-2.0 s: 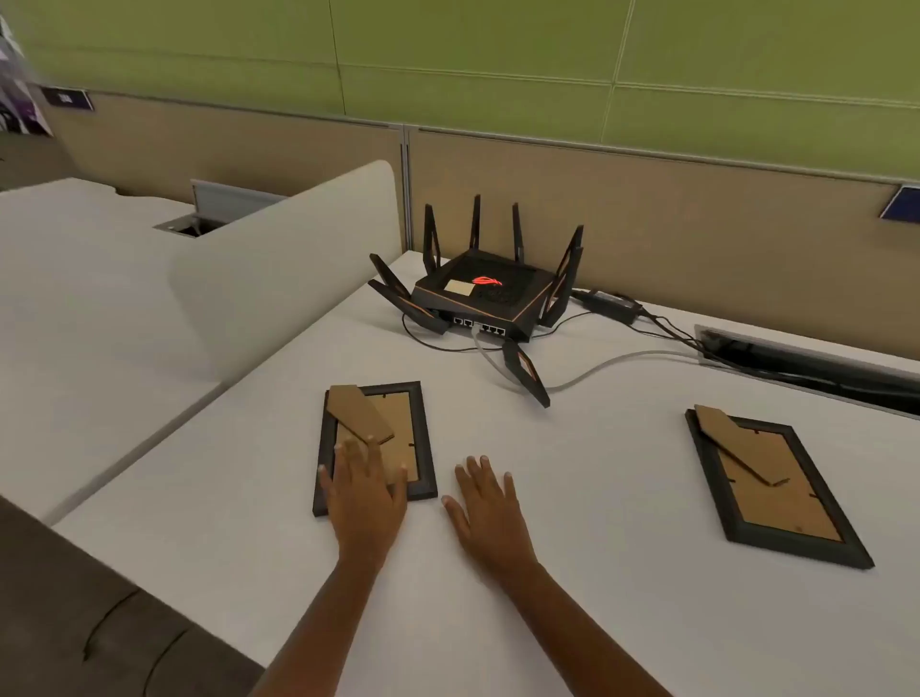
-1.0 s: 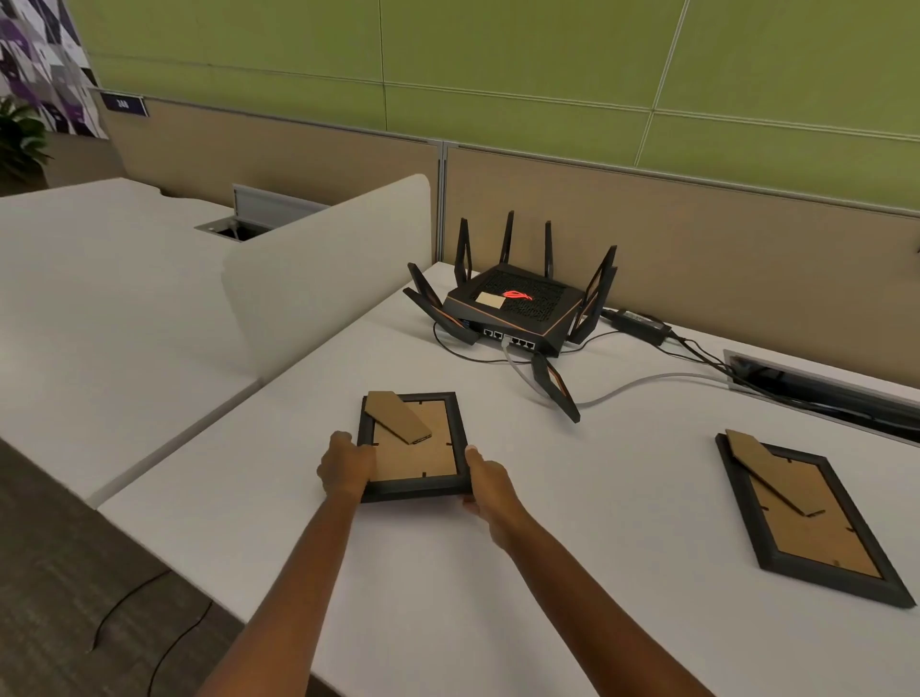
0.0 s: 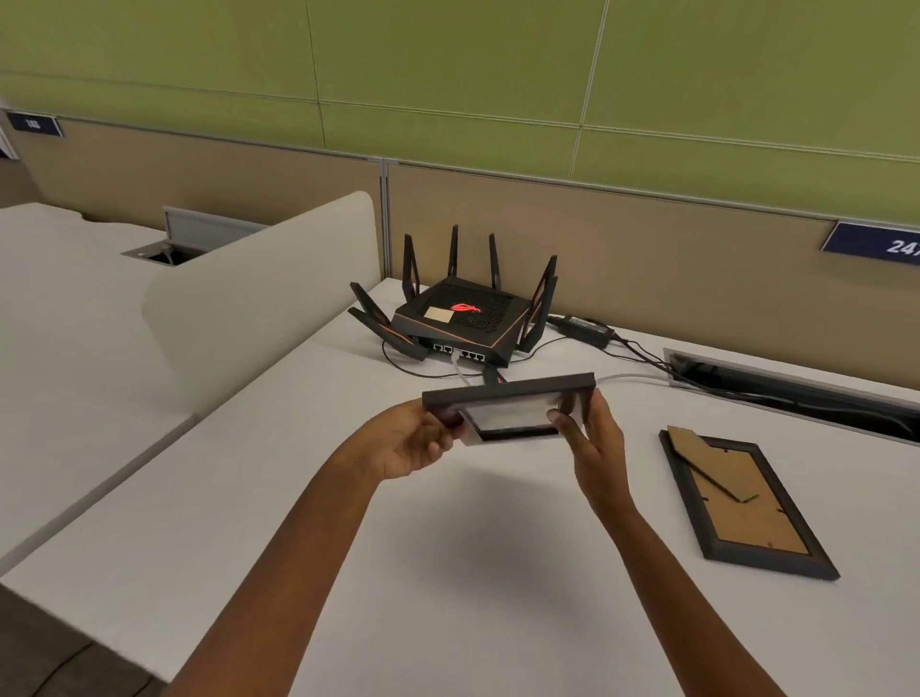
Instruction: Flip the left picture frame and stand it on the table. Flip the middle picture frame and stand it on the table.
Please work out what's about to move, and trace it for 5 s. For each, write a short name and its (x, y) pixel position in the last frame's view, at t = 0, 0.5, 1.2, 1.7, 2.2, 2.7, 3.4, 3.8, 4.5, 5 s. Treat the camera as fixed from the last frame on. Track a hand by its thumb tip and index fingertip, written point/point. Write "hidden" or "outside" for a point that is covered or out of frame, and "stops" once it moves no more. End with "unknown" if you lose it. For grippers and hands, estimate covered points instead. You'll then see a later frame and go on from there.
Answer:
dark wood picture frame with donut print: (509, 408) (601, 418) (605, 442) (580, 438) stops
dark wood picture frame with flower print: (743, 500) (743, 500) (743, 500) (743, 500) (743, 500) (743, 500) (743, 500) (742, 500) (776, 465) (885, 451)
left hand: (453, 409)/(465, 427) (487, 428)/(513, 454) (516, 405)/(568, 428) (508, 395)/(546, 410) (511, 403)/(559, 420) (663, 460)/(644, 411) (755, 556)/(691, 510) (745, 528)/(701, 517) (751, 466)/(750, 461) (841, 411)/(864, 422)
right hand: (550, 408)/(552, 395) (644, 400)/(641, 397) (645, 420)/(643, 416) (615, 421)/(617, 413) (615, 427)/(614, 422) (723, 482)/(730, 464) (803, 557)/(825, 537) (795, 551)/(802, 551) (863, 523)/(847, 481) outside

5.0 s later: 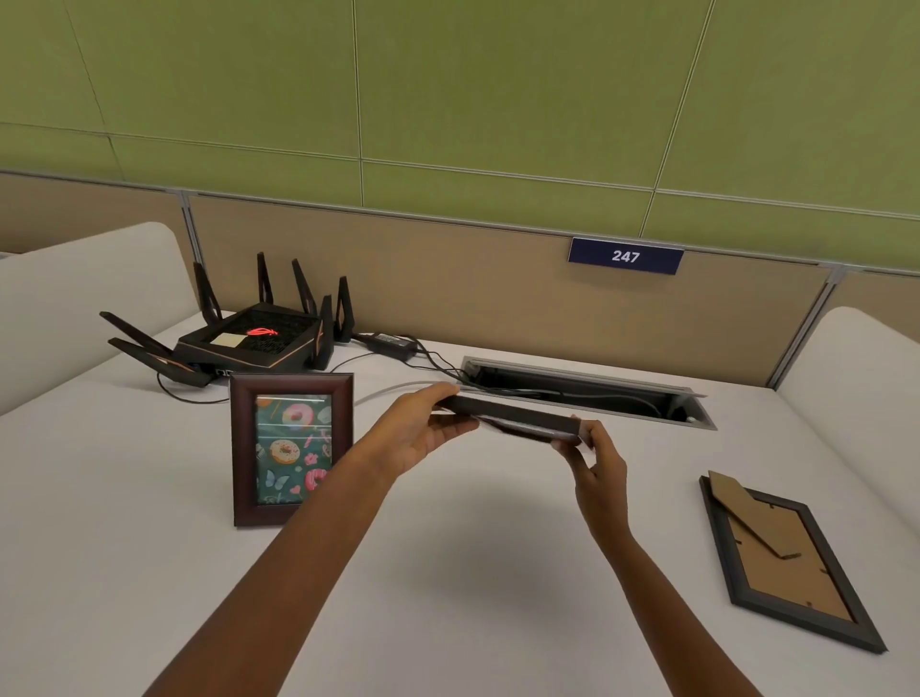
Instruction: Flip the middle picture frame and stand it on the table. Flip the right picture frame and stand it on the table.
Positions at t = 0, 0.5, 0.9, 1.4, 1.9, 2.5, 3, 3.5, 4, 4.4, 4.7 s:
dark wood picture frame with flower print: (510, 420) (530, 412) (498, 433) (485, 447) (465, 459) (459, 451) stops
left hand: (459, 388)/(465, 395) (425, 383)/(465, 425) (415, 406)/(441, 440) (407, 422)/(441, 444) (387, 432)/(434, 438) (394, 439)/(430, 442) (399, 459)/(414, 457) (419, 521)/(386, 504) (487, 581)/(449, 538) (578, 594)/(550, 543) (669, 596)/(641, 551)
right hand: (557, 441)/(563, 436) (564, 428)/(567, 412) (535, 441)/(537, 428) (521, 454)/(522, 443) (497, 469)/(497, 458) (489, 458)/(490, 447) (495, 481)/(506, 463) (530, 536)/(538, 512) (548, 561)/(562, 529) (617, 591)/(633, 556) (721, 601)/(738, 575)

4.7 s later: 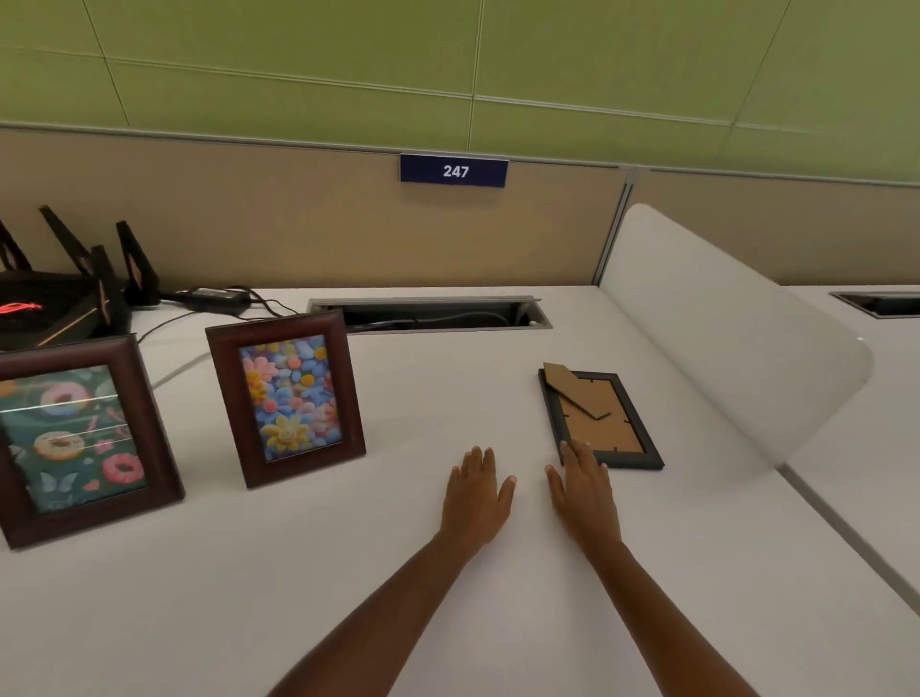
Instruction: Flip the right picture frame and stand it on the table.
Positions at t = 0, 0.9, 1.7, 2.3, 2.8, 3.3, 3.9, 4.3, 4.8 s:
dark wood picture frame with birthday print: (598, 417) (592, 417) (576, 399) (517, 366) (492, 372) (482, 378) stops
left hand: (509, 475)/(487, 445) (558, 428)/(547, 423) (533, 389)/(533, 392) (438, 328)/(471, 363) (426, 336)/(463, 352) (424, 345)/(457, 352) (425, 361)/(450, 367) (430, 379)/(412, 362) (403, 419)/(397, 376)
right hand: (551, 466)/(564, 442) (643, 437)/(648, 435) (629, 428)/(622, 403) (563, 364)/(561, 358) (535, 356)/(527, 357) (521, 364)/(513, 365) (517, 367)/(515, 367) (531, 375)/(545, 362) (443, 385)/(454, 358)

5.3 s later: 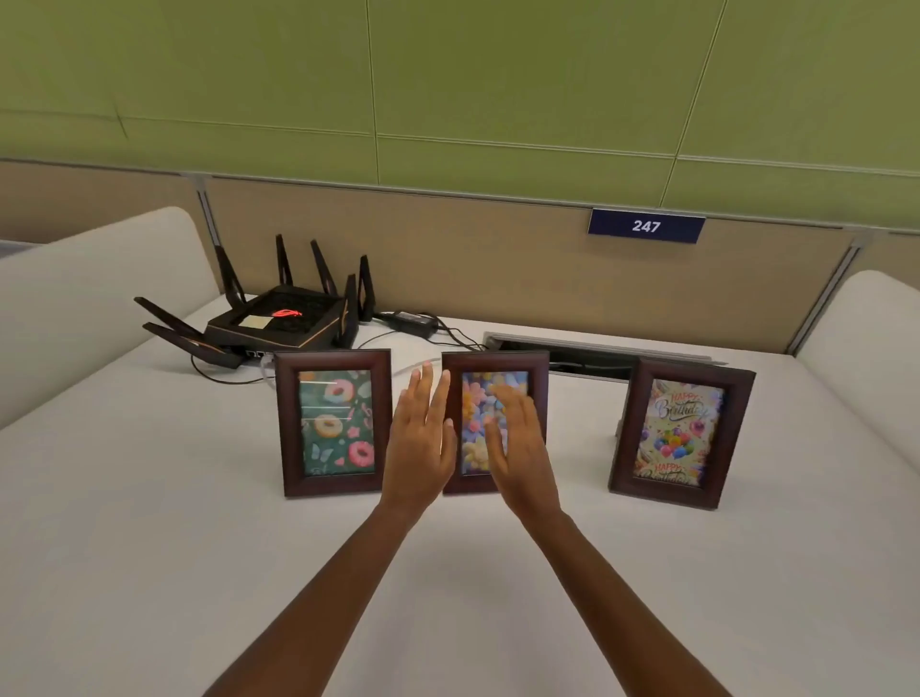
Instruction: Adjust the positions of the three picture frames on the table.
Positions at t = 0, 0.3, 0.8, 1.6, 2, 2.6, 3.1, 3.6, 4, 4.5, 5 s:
dark wood picture frame with donut print: (335, 423) (335, 423) (335, 423) (324, 419) (277, 389) (163, 371) (128, 361) stops
left hand: (448, 419)/(439, 374) (359, 406)/(344, 364) (282, 429)/(261, 414) (275, 439)/(287, 437) (234, 413)/(254, 409) (118, 394)/(138, 386) (88, 393)/(102, 391) (83, 388)/(94, 385) (88, 399)/(92, 397) (106, 430)/(63, 424) (164, 455)/(135, 439)
right hand: (484, 421)/(496, 388) (398, 415)/(409, 378) (380, 431)/(412, 414) (356, 431)/(355, 434) (308, 391)/(311, 386) (196, 394)/(191, 365) (161, 385)/(155, 359) (157, 380)/(153, 362) (155, 381)/(168, 359) (195, 418)/(205, 395) (227, 446)/(234, 425)

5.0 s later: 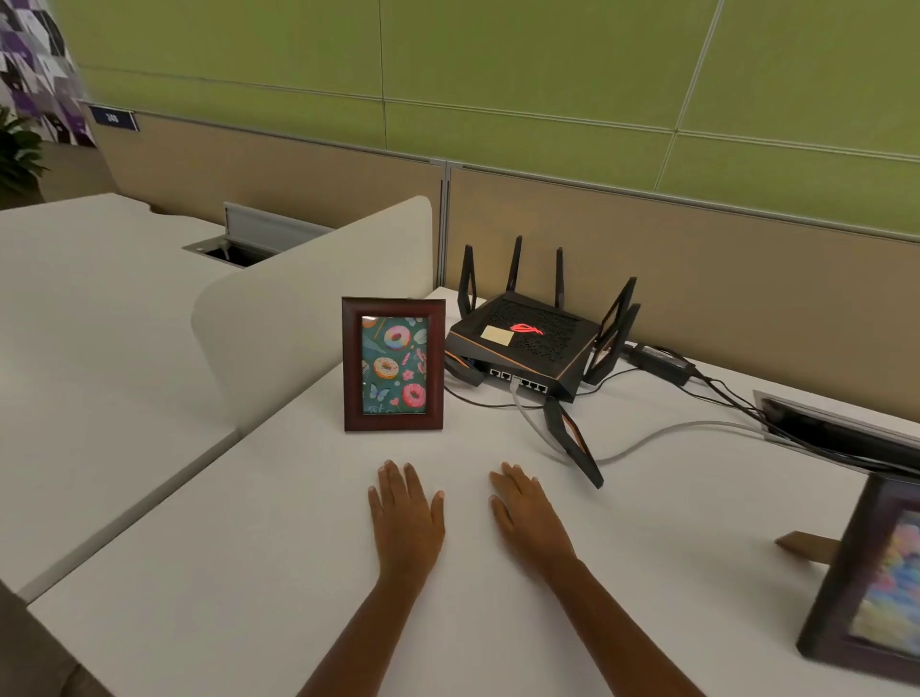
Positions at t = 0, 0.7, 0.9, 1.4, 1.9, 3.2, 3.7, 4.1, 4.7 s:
dark wood picture frame with flower print: (891, 586) (891, 586) (891, 586) (891, 573) (895, 572) (851, 449) stops
left hand: (435, 489)/(402, 460) (754, 521)/(706, 469) (821, 546)/(779, 494) (846, 553)/(830, 548) (831, 538)/(869, 557) (797, 419)/(830, 434) (785, 514)/(731, 481) (804, 561)/(756, 514) (881, 619)/(835, 560)
right hand: (494, 492)/(493, 463) (794, 504)/(778, 463) outside outside outside (867, 470)/(860, 457) (879, 542)/(904, 523) (889, 602)/(893, 564) outside

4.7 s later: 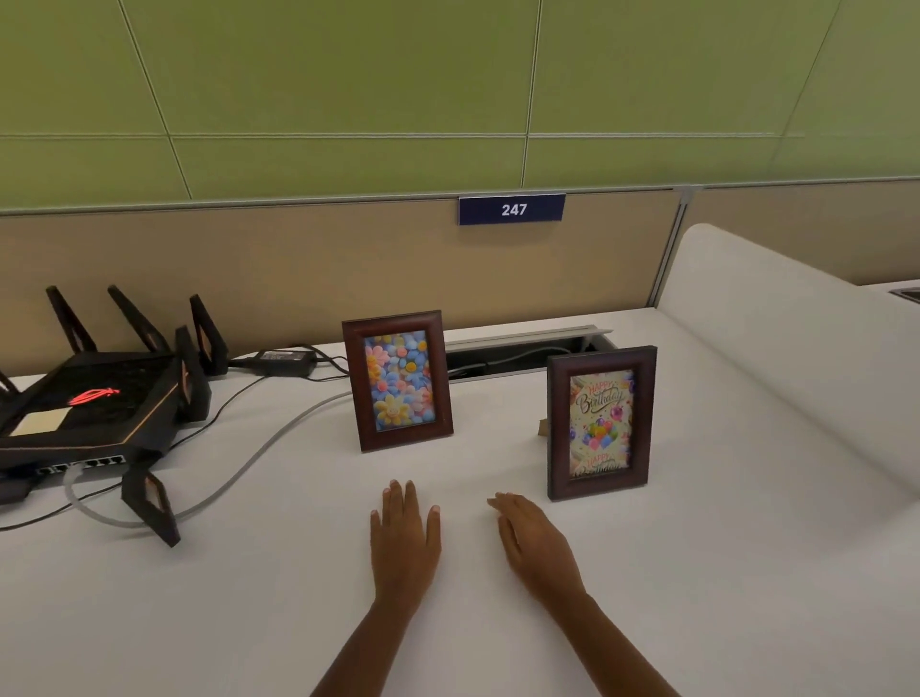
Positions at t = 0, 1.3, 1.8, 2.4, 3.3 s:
dark wood picture frame with birthday print: (601, 423) (596, 418) (651, 371) (664, 350) (675, 350)
left hand: (430, 505)/(404, 475) (553, 437)/(547, 446) (610, 380)/(604, 392) (630, 358)/(623, 365) (640, 369)/(629, 373)
right hand: (502, 512)/(492, 489) (622, 425)/(615, 413) (678, 388)/(668, 369) (689, 369)/(679, 349) (692, 371)/(689, 354)

